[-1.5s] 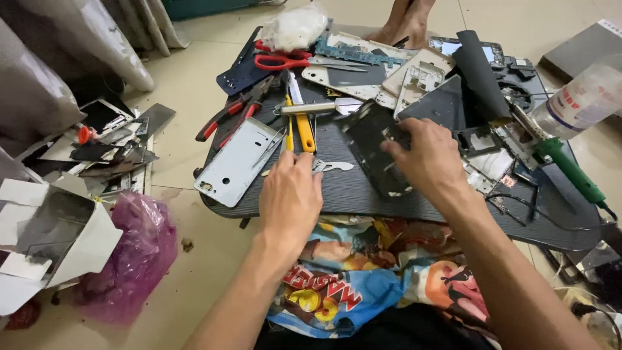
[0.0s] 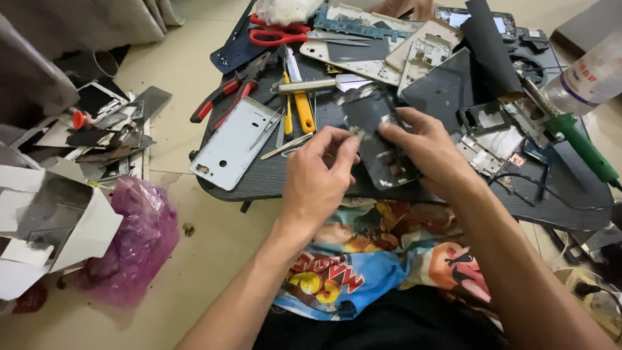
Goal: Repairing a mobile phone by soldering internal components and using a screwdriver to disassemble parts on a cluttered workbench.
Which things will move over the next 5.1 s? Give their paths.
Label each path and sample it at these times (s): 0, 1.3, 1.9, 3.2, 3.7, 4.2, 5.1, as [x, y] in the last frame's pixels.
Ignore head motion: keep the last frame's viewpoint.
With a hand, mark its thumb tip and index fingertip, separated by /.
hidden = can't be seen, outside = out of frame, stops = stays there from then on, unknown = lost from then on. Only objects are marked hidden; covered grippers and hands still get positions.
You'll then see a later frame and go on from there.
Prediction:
black phone frame: [379, 136] [384, 145] [386, 152] [373, 152] [375, 152] stops
flat metal pry tool: [350, 137] [354, 139] [382, 146] [386, 148] [386, 148] [385, 146] [391, 146]
left hand: [355, 140]/[358, 147] [354, 146]/[356, 146] [382, 150]/[383, 154] [382, 149]/[376, 157] [383, 148]/[377, 152] [383, 147]/[375, 156] [387, 141]/[380, 150]
right hand: [382, 124]/[384, 117] [410, 171]/[415, 107] [426, 125]/[407, 116] [421, 129]/[409, 128] stops

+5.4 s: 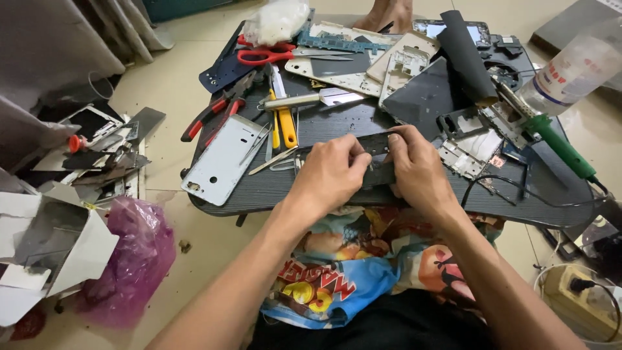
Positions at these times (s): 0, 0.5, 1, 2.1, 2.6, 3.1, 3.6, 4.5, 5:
black phone frame: [364, 159] [357, 203] [349, 174] [368, 171] stops
flat metal pry tool: [369, 158] hidden hidden [340, 143] [342, 145] [343, 146] [342, 150] [341, 145] [339, 146]
left hand: [365, 157]/[361, 166] [352, 155]/[349, 161] [331, 142]/[333, 144] [336, 139]/[332, 147] [340, 144]/[337, 151] [342, 150]/[338, 153] [339, 148]/[334, 153] [333, 140]/[332, 147] [335, 141]/[332, 147]
right hand: [397, 137]/[387, 135] [373, 136]/[369, 151] [372, 126]/[374, 128] [372, 160]/[377, 143] [368, 161]/[376, 146] [369, 161]/[377, 146] [369, 163]/[377, 151] [367, 162]/[377, 147] [368, 163]/[373, 147]

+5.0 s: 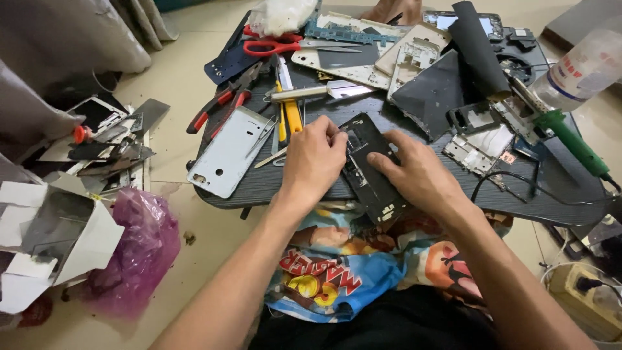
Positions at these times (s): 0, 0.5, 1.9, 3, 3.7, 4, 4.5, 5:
left hand: [341, 135]/[339, 140] [343, 144]/[339, 149] [344, 148]/[339, 155] [342, 148]/[338, 150] [344, 139]/[340, 146] stops

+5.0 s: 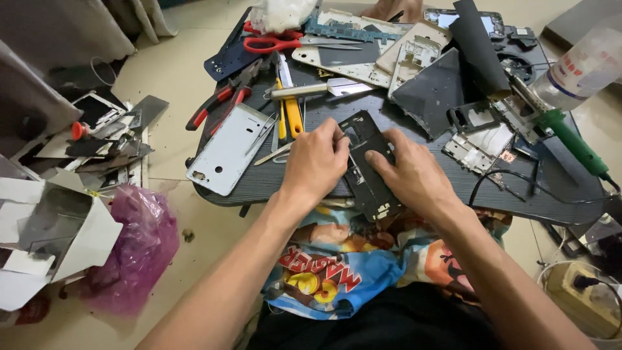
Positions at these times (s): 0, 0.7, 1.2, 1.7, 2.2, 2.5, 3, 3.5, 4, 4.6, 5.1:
black phone frame: [369, 165] [370, 165] [367, 167] [368, 169] [368, 168] [370, 166] [369, 166] [369, 167] [368, 162] [373, 168] [383, 156]
flat metal pry tool: [347, 139] [346, 137] [344, 142] [345, 144] [346, 143] [354, 145] [348, 142] [349, 144] [347, 138] [342, 137] [333, 154]
left hand: [344, 139]/[341, 147] [342, 135]/[339, 142] [341, 140]/[337, 148] [342, 145]/[338, 151] [345, 147]/[342, 156] [351, 144]/[350, 151] [347, 140]/[340, 149] [346, 144]/[342, 152] [343, 140]/[341, 148] [343, 141]/[339, 148] [332, 155]/[325, 162]
right hand: [373, 153]/[383, 140] [373, 155]/[382, 139] [371, 156]/[380, 142] [371, 156]/[381, 142] [374, 156]/[382, 142] [374, 156]/[386, 142] [375, 155]/[384, 144] [376, 155]/[385, 142] [374, 153]/[383, 139] [372, 157]/[376, 139] [395, 151]/[411, 136]

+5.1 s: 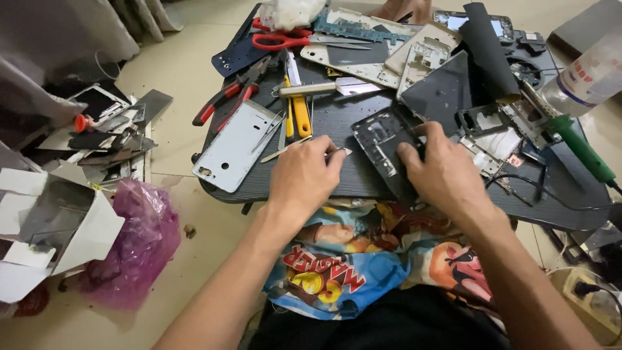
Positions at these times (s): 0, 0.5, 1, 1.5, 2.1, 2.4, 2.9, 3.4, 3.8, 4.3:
black phone frame: [391, 156] [389, 159] [386, 161] [386, 159] [381, 152] [381, 151] [382, 148] [381, 147] [381, 159] [380, 159]
left hand: [340, 153]/[332, 160] [318, 150]/[318, 144] [317, 149]/[321, 143] [322, 149]/[313, 142] [327, 132]/[339, 120] [335, 136]/[342, 131] [348, 125]/[348, 135] [348, 146]/[342, 153] [336, 129]/[332, 132] [345, 140]/[339, 141]
right hand: [403, 150]/[419, 137] [378, 167]/[415, 144] [376, 170]/[409, 141] [376, 168]/[408, 140] [375, 170]/[406, 132] [377, 169]/[401, 135] [378, 167]/[403, 137] [379, 163]/[406, 134] [370, 167]/[396, 134] [370, 166]/[398, 132]

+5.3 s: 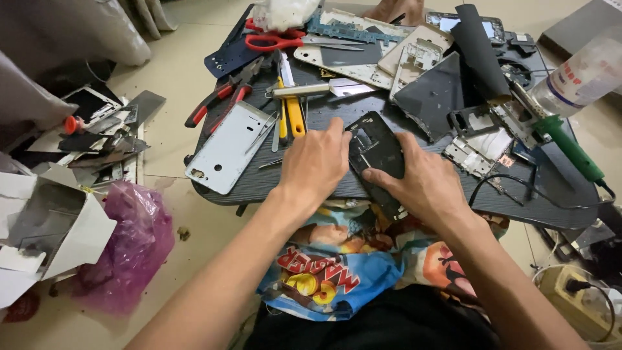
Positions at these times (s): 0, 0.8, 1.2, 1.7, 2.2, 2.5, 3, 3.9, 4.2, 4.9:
left hand: [344, 135]/[337, 136] [352, 146]/[344, 149] [352, 146]/[347, 150] [353, 154]/[345, 152] [357, 152]/[346, 152] [360, 154]/[348, 156] [356, 135]/[346, 143] [361, 138]/[354, 148] [361, 147]/[354, 149] [360, 143]/[353, 148]

